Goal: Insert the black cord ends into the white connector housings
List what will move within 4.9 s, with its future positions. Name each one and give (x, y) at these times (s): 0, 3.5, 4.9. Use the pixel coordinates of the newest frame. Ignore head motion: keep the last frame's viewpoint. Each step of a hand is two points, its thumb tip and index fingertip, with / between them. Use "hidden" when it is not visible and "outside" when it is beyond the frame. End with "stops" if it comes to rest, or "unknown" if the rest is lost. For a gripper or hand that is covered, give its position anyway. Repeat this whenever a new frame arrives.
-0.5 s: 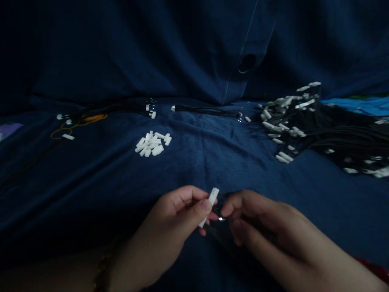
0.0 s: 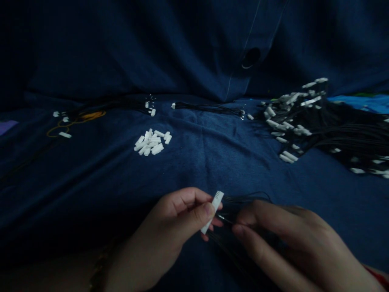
black cord bundle with long white connector: (213, 213) (208, 202) (210, 206)
left hand: (218, 203)/(222, 212) (212, 195)/(218, 202) (215, 200)/(219, 204)
right hand: (241, 230)/(236, 247) (283, 268)/(262, 283) unknown

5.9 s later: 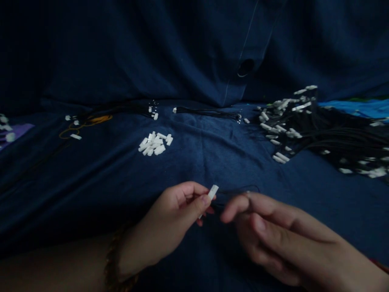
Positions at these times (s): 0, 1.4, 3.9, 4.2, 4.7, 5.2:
black cord bundle with long white connector: (210, 199) (214, 209) (209, 204) (210, 207) stops
left hand: (213, 195)/(218, 203) (219, 204)/(221, 214) (215, 196)/(219, 200) (216, 199)/(222, 208) (217, 201)/(222, 208) (218, 202)/(222, 206)

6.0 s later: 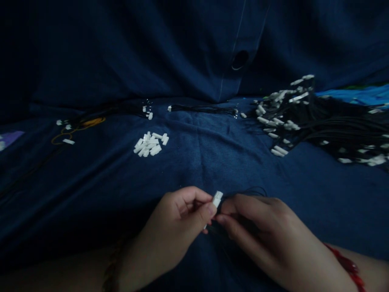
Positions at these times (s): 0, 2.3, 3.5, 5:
black cord bundle with long white connector: (214, 208) hidden (173, 181) (174, 178)
right hand: (225, 217)/(223, 228) (252, 179)/(215, 138) unknown

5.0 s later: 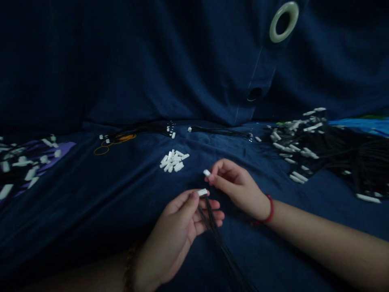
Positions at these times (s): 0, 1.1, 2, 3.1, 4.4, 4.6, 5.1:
black cord bundle with long white connector: (202, 195) (211, 204) (211, 210) (205, 212) (192, 210) (197, 212) (193, 211)
small white connector housing: (207, 173) (220, 197) (219, 207) (219, 214) (206, 202) stops
left hand: (200, 192)/(211, 193) (210, 199)/(217, 207) (212, 205)/(212, 210) (217, 214)/(211, 206) (202, 199)/(207, 195) (203, 201)/(206, 197) (201, 201)/(204, 198)
right hand: (209, 175)/(211, 174) (225, 207)/(219, 195) (228, 215)/(223, 214) (229, 222)/(224, 219) outside/(387, 110) (265, 177)/(255, 178) (230, 219)/(232, 229)

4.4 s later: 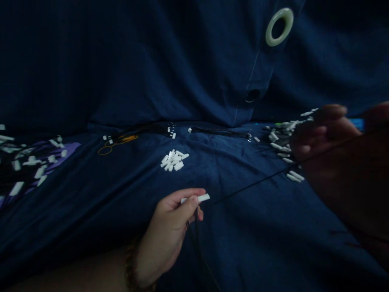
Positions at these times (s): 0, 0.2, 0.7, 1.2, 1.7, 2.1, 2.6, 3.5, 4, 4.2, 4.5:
black cord bundle with long white connector: (190, 203) (194, 206) (191, 206) (191, 206) (190, 205) (191, 205) (194, 208) (194, 207) (209, 207) (217, 210) (229, 200)
small white connector housing: (204, 198) (203, 200) (203, 199) (203, 198) (203, 198) (208, 202) (212, 204) (212, 204) (228, 183) (270, 138) (241, 185)
left hand: (200, 195)/(204, 192) (201, 196)/(204, 194) (199, 197)/(202, 195) (198, 196)/(202, 193) (199, 196)/(203, 193) (203, 200)/(208, 197) (208, 205)/(214, 202) (208, 204)/(214, 202) (214, 205)/(217, 201) (222, 205)/(221, 204) (236, 200)/(231, 197)
right hand: (388, 114)/(351, 112) (256, 173)/(247, 174) (226, 214)/(227, 223) (224, 216)/(231, 227) (223, 218)/(229, 228) (215, 211)/(214, 222) (215, 208)/(215, 220) (217, 209)/(217, 219) (233, 179)/(232, 182) (270, 142)/(268, 141) (247, 181)/(243, 185)

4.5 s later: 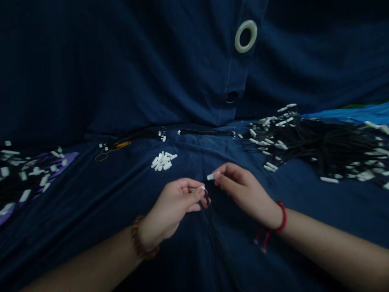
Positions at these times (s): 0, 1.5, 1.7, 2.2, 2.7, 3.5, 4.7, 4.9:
black cord bundle with long white connector: (201, 190) (193, 196) (197, 203) (189, 198) (192, 199) stops
small white connector housing: (211, 177) (206, 195) (207, 198) (202, 191) stops
left hand: (206, 189)/(204, 187) (204, 196)/(201, 190) (204, 201)/(203, 193) (199, 192)/(198, 188) stops
right hand: (216, 172)/(214, 177) (206, 220)/(200, 217) (210, 216)/(204, 217) (261, 217)/(269, 224) (245, 165)/(245, 173) (212, 196)/(214, 203) (212, 195)/(215, 208) (211, 196)/(215, 207)

